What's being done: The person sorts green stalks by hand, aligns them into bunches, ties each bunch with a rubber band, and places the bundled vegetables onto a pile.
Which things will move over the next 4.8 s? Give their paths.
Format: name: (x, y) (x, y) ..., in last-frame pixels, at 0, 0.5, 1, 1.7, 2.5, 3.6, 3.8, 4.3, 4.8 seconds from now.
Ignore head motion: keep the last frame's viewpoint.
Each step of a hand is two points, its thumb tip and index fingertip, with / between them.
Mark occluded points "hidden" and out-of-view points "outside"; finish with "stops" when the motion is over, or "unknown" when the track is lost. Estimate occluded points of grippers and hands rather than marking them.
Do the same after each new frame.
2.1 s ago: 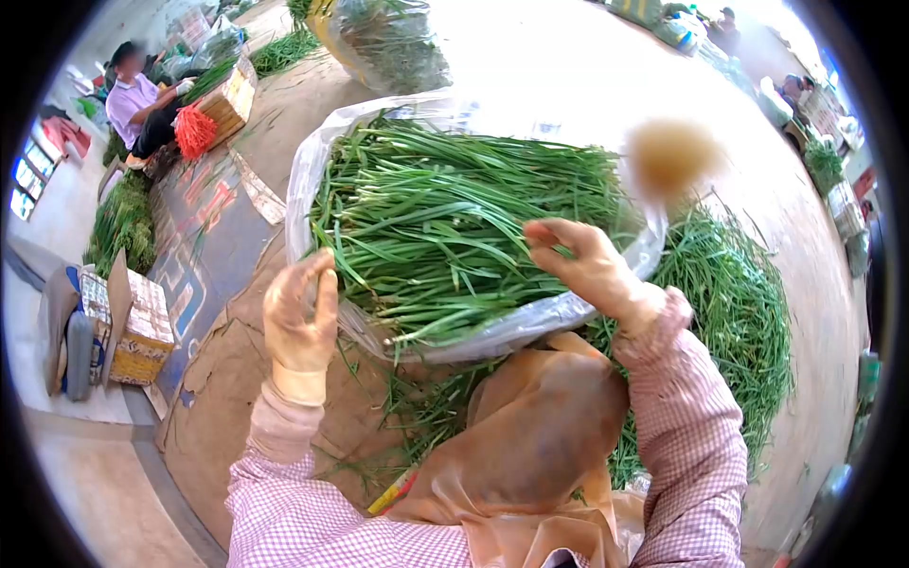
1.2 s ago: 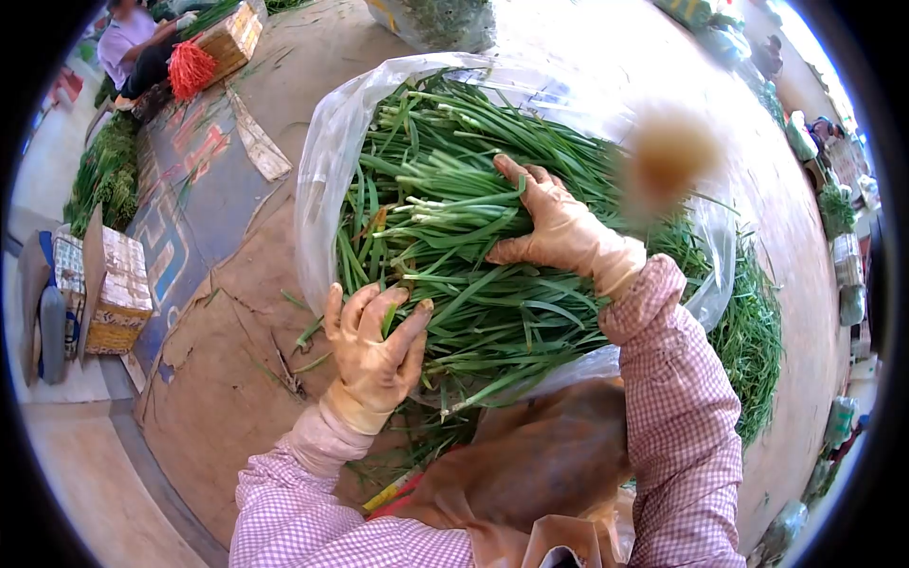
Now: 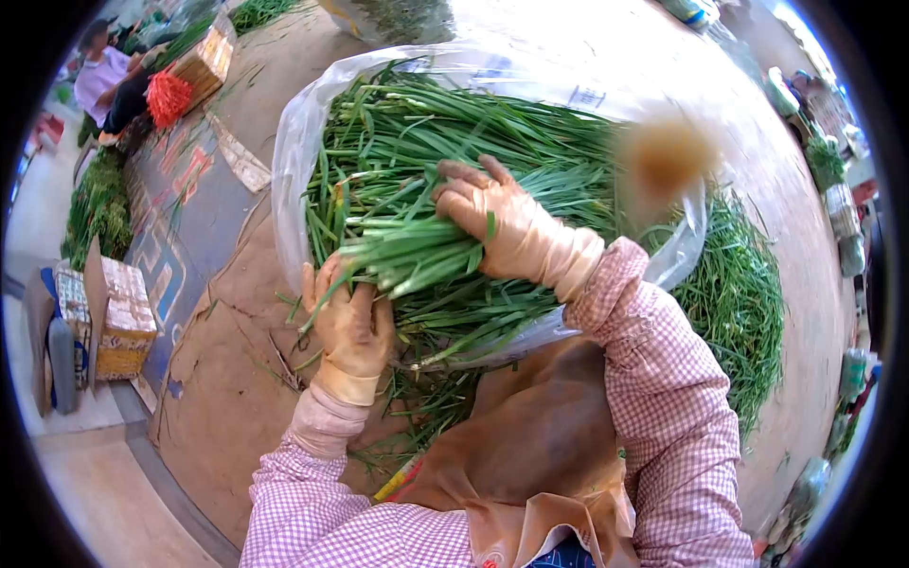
bunch of green chive stalks: (462, 239) (710, 307) (709, 441) (750, 432) (674, 446) (608, 460) (607, 462) (603, 459) (591, 449)
left hand: (381, 296)/(379, 265) (378, 284)/(386, 246) (703, 424)/(711, 391) (731, 445)/(728, 441) (580, 474)/(602, 435) (527, 496)/(575, 454) (522, 496)/(575, 454) (525, 499)/(573, 454) (514, 495)/(549, 453)
right hand: (477, 249)/(444, 210) (771, 285)/(761, 268) (762, 431)/(758, 421) (689, 441)/(678, 426) (741, 423)/(739, 402) (709, 414)/(713, 410) (714, 441)/(729, 417) (722, 442)/(712, 437) (697, 437)/(702, 427)

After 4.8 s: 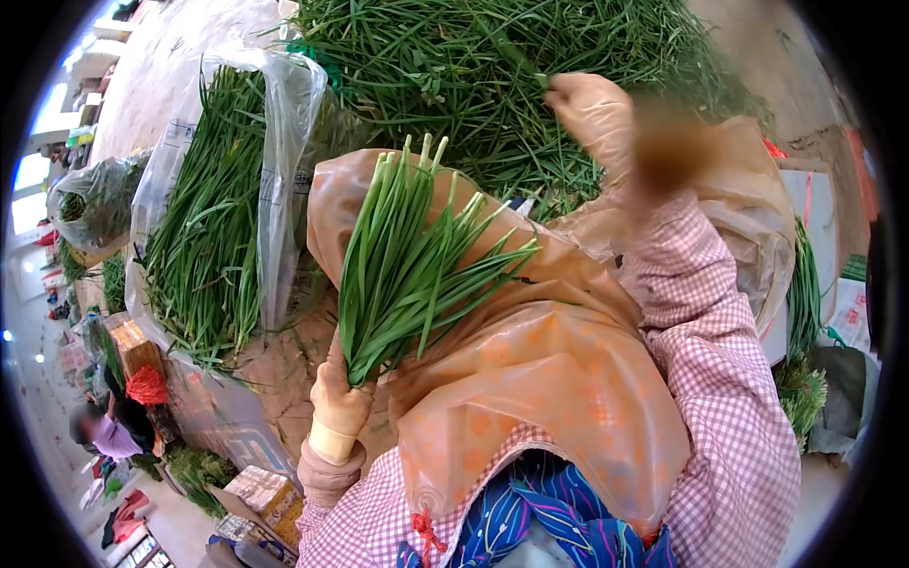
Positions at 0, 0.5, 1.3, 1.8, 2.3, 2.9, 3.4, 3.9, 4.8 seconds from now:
bunch of green chive stalks: (412, 258) (410, 258) (414, 263) (414, 263) (436, 259) (478, 267) (477, 285) (481, 268) (481, 282)
left hand: (372, 365)/(344, 314) (386, 359)/(362, 317) (393, 369)/(363, 324) (393, 370)/(356, 322) (401, 381)/(358, 313) (396, 408)/(382, 323) (516, 262)/(519, 200) (522, 290)/(531, 243) (530, 263)/(533, 215)
right hand: (545, 101)/(544, 87) (561, 169)/(518, 170) (581, 100)/(579, 100) (455, 125)/(453, 120) (510, 229)/(465, 197) (505, 125)/(486, 121) (510, 157)/(467, 124) (602, 30)/(600, 51) (499, 170)/(485, 130)

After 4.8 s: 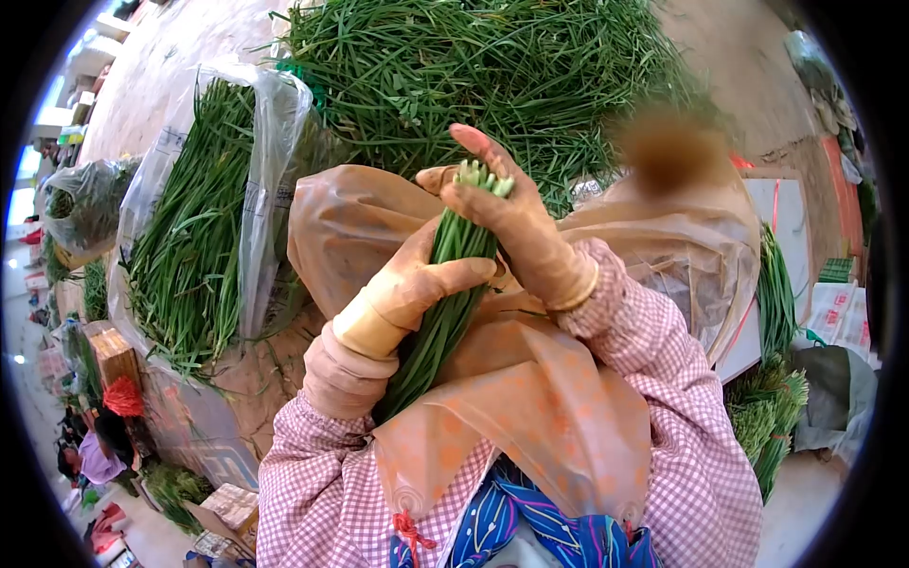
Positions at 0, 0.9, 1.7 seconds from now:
bunch of green chive stalks: (447, 284) (604, 181) (605, 190)
left hand: (491, 263)/(496, 225) (404, 183)/(405, 148) (514, 133)/(510, 65)
right hand: (463, 180)/(453, 147) (720, 95)/(712, 81) (656, 84)/(655, 74)

